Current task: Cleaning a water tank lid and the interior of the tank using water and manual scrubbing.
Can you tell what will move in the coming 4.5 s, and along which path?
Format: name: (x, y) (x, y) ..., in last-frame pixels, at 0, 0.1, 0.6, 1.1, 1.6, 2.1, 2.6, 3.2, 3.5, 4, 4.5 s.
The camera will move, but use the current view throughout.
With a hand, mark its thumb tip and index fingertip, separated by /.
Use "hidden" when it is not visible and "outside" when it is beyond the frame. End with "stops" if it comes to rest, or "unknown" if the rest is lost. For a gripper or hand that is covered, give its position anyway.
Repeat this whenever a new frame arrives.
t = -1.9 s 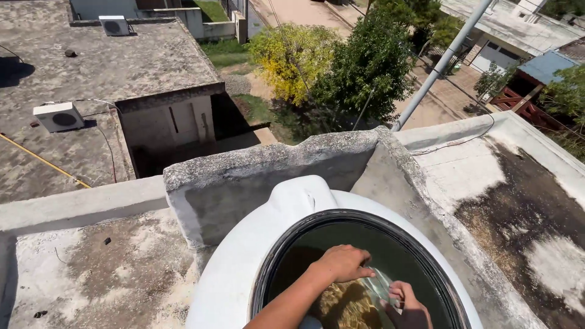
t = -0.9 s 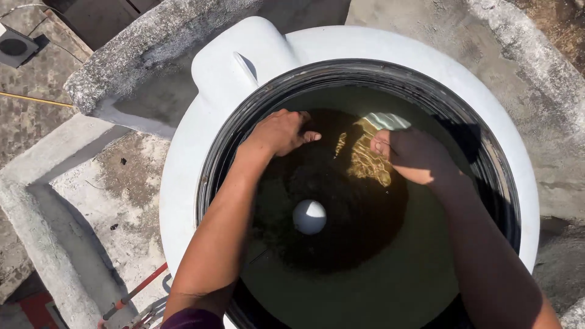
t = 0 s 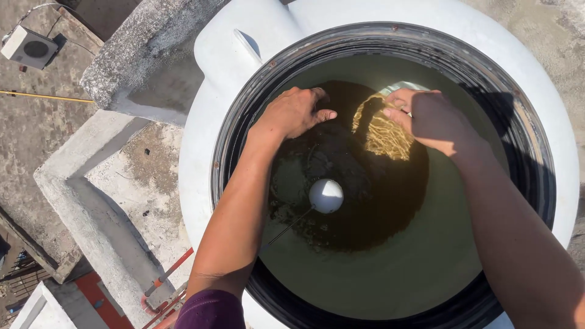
left hand: (337, 115)/(326, 103) (336, 113)/(326, 101) (338, 96)/(332, 86) (191, 38)/(218, 4) (63, 134)/(94, 81) (197, 82)/(232, 98) (343, 127)/(332, 111) (334, 121)/(329, 110) (331, 127)/(326, 129) (324, 127)/(316, 127) (329, 126)/(324, 113)
right hand: (390, 115)/(390, 105) (386, 114)/(388, 108) (400, 156)/(392, 163) (184, 14)/outside (73, 156)/(52, 118) (289, 45)/(278, 30) (388, 121)/(384, 103) (384, 92)/(380, 86) (363, 147)/(358, 128) (370, 148)/(365, 122) (372, 143)/(368, 118)

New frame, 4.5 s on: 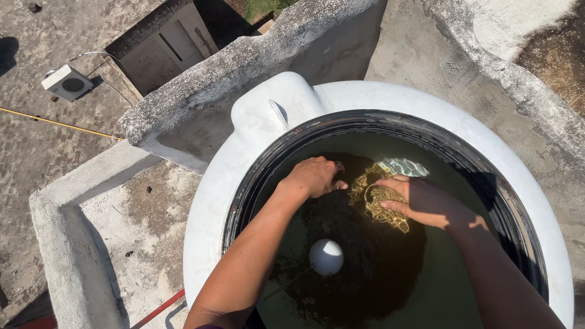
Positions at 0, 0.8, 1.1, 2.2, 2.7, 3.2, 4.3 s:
left hand: (342, 186)/(337, 174) (341, 189)/(335, 177) (344, 188)/(333, 180) (344, 186)/(339, 172) (345, 186)/(342, 169) (345, 186)/(341, 172) (363, 158)/(344, 177)
right hand: (380, 205)/(377, 184) (382, 205)/(377, 183) (382, 207)/(376, 184) (390, 194)/(386, 199) (392, 196)/(391, 201) (380, 204)/(385, 193) (398, 168)/(421, 192)

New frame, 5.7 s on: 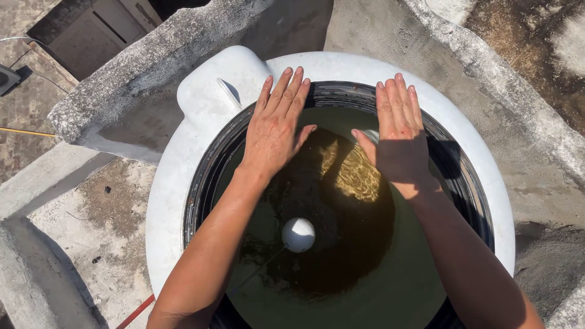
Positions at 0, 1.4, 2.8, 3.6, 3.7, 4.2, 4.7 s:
right hand: (355, 131)/(375, 88) (354, 132)/(374, 90) (357, 129)/(384, 81) (358, 137)/(381, 88) (359, 129)/(387, 80) (360, 131)/(391, 81) (358, 139)/(378, 93)

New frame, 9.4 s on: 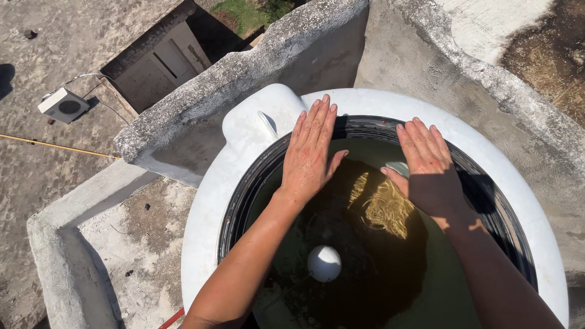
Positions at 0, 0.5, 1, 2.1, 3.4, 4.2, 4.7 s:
left hand: (345, 152)/(334, 107) (342, 160)/(335, 118) (345, 157)/(338, 118) (347, 159)/(341, 116) (344, 165)/(340, 120) (344, 165)/(339, 120) unknown
right hand: (384, 170)/(399, 128) (383, 169)/(398, 127) (398, 146)/(431, 110) (385, 172)/(401, 127) (379, 170)/(400, 125) (377, 174)/(397, 129) (378, 168)/(401, 124)

